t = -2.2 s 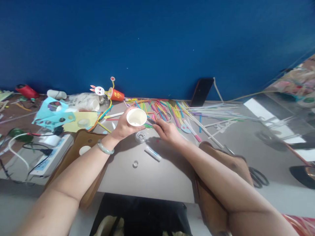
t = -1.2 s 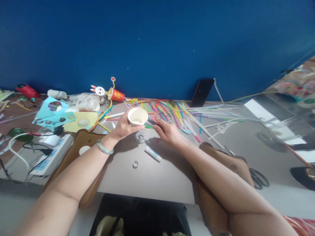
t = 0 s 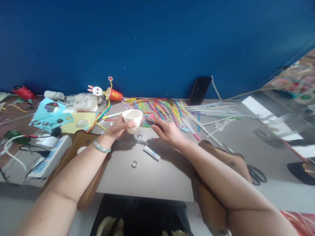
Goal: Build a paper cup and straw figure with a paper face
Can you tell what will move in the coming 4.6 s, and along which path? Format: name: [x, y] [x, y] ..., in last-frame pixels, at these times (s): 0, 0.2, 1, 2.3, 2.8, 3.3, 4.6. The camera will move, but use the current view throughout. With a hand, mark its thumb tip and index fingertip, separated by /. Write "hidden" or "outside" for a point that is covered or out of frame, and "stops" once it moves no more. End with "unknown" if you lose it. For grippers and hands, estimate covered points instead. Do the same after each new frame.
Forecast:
left hand: [138, 125]/[140, 116] [138, 125]/[142, 116] [139, 125]/[142, 116] [144, 130]/[142, 121] [142, 127]/[143, 119] [141, 126]/[141, 118] [136, 131]/[139, 115]
right hand: [152, 126]/[155, 130] [152, 126]/[154, 130] [151, 125]/[152, 128] [149, 128]/[152, 132] [149, 127]/[151, 127] [150, 126]/[152, 131] [147, 128]/[152, 138]

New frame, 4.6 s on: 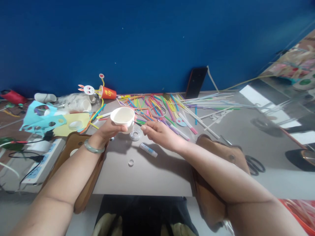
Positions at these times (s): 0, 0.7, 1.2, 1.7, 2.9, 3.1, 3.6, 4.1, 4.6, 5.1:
white paper cup: [123, 119] [121, 118] [122, 118] [123, 119] [124, 120] [124, 119] [123, 118] [119, 118] [123, 119] [131, 119]
small dark metal snips: [139, 124] [139, 124] [139, 124] [139, 124] [141, 124] [141, 124] [140, 123] [139, 123] [142, 117] [146, 117]
left hand: [129, 129]/[132, 113] [128, 128]/[131, 112] [129, 131]/[132, 113] [131, 132]/[132, 112] [133, 132]/[131, 111] [132, 132]/[131, 111] [131, 130]/[130, 112] [118, 120]/[130, 110] [130, 125]/[132, 113] [140, 130]/[134, 110]
right hand: [140, 126]/[146, 135] [141, 123]/[147, 134] [141, 123]/[146, 134] [141, 127]/[150, 136] [141, 127]/[148, 135] [142, 128]/[148, 134] [142, 127]/[148, 134] [141, 127]/[148, 136] [143, 122]/[150, 130] [147, 117]/[149, 125]

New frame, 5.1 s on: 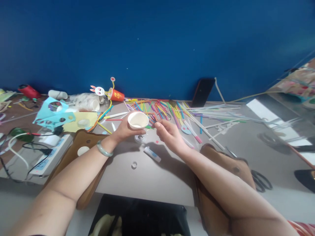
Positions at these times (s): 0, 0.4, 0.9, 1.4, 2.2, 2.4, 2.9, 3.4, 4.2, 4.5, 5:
white paper cup: [138, 122] [138, 121] [139, 122] [139, 120] [140, 119] [140, 119] [140, 119] [140, 119] [145, 126] [145, 127] [123, 124]
small dark metal snips: [154, 121] [153, 122] [154, 122] [152, 123] [151, 123] [151, 123] [151, 123] [151, 123] [161, 126] [160, 130] [149, 135]
left hand: [147, 133]/[141, 114] [147, 132]/[141, 115] [147, 133]/[141, 115] [146, 130]/[136, 113] [146, 127]/[131, 114] [146, 126]/[131, 115] [147, 126]/[131, 114] [146, 126]/[132, 114] [141, 122]/[150, 117] [142, 130]/[150, 121] [115, 112]/[130, 121]
right hand: [155, 121]/[155, 129] [155, 124]/[154, 134] [156, 123]/[156, 134] [155, 125]/[157, 135] [153, 125]/[148, 126] [154, 124]/[148, 124] [154, 124]/[148, 124] [154, 124]/[148, 126] [150, 128]/[152, 122] [146, 135]/[153, 123] [151, 138]/[150, 135]

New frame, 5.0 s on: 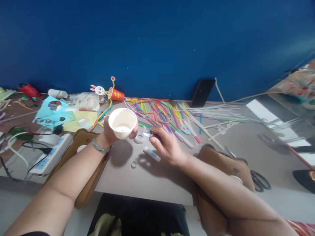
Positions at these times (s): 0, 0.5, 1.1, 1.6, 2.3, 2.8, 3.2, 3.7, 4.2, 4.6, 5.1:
white paper cup: [123, 123] [125, 123] [128, 123] [129, 123] [136, 119] [140, 118] [138, 117] stops
small dark metal snips: [149, 134] [145, 133] [146, 131] [146, 129] [151, 122] [151, 123] [149, 125] stops
right hand: [151, 138]/[149, 134] [148, 140]/[147, 137] [149, 136]/[150, 137] [149, 134]/[150, 136] [152, 128]/[153, 131] [152, 127]/[154, 129] [151, 129]/[153, 131] stops

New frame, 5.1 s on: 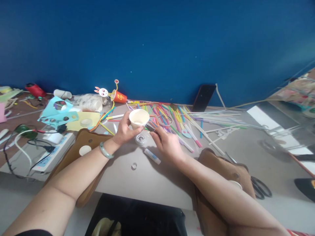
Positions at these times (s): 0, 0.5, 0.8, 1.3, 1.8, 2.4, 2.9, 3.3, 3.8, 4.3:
left hand: [143, 126]/[137, 115] [143, 127]/[135, 115] [144, 128]/[136, 115] [146, 128]/[140, 117] [145, 129]/[139, 115] [145, 131]/[140, 114] [144, 132]/[140, 118] [146, 136]/[140, 115] [147, 139]/[141, 117] [141, 133]/[140, 115]
right hand: [152, 132]/[153, 135] [152, 132]/[153, 136] [152, 132]/[154, 135] [152, 131]/[154, 137] [152, 131]/[154, 135] [151, 132]/[154, 134] [151, 133]/[154, 135] [150, 134]/[154, 136] [150, 132]/[154, 142] [151, 131]/[153, 140]

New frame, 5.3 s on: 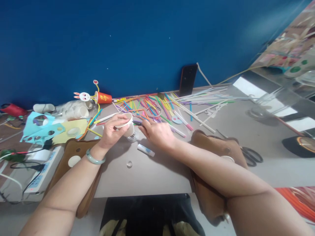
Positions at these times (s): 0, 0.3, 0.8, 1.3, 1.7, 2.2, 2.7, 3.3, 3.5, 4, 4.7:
white paper cup: [128, 125] [129, 126] [129, 126] [129, 127] [129, 127] [126, 125] [127, 125] [123, 124] [124, 124] [125, 123] [116, 123]
left hand: [129, 125]/[131, 121] [129, 126]/[132, 121] [130, 127]/[135, 122] [131, 128]/[136, 122] [131, 127]/[135, 122] [132, 128]/[127, 110] [127, 129]/[131, 113] [135, 134]/[127, 115] [135, 135]/[127, 115] [134, 132]/[128, 116] [112, 120]/[125, 113]
right hand: [139, 127]/[145, 126] [138, 127]/[145, 127] [139, 126]/[143, 132] [139, 127]/[143, 133] [139, 126]/[142, 134] [139, 125]/[143, 131] [138, 125]/[141, 128] [136, 127]/[142, 135] [138, 128]/[143, 132] [139, 126]/[145, 132] [136, 129]/[143, 135]

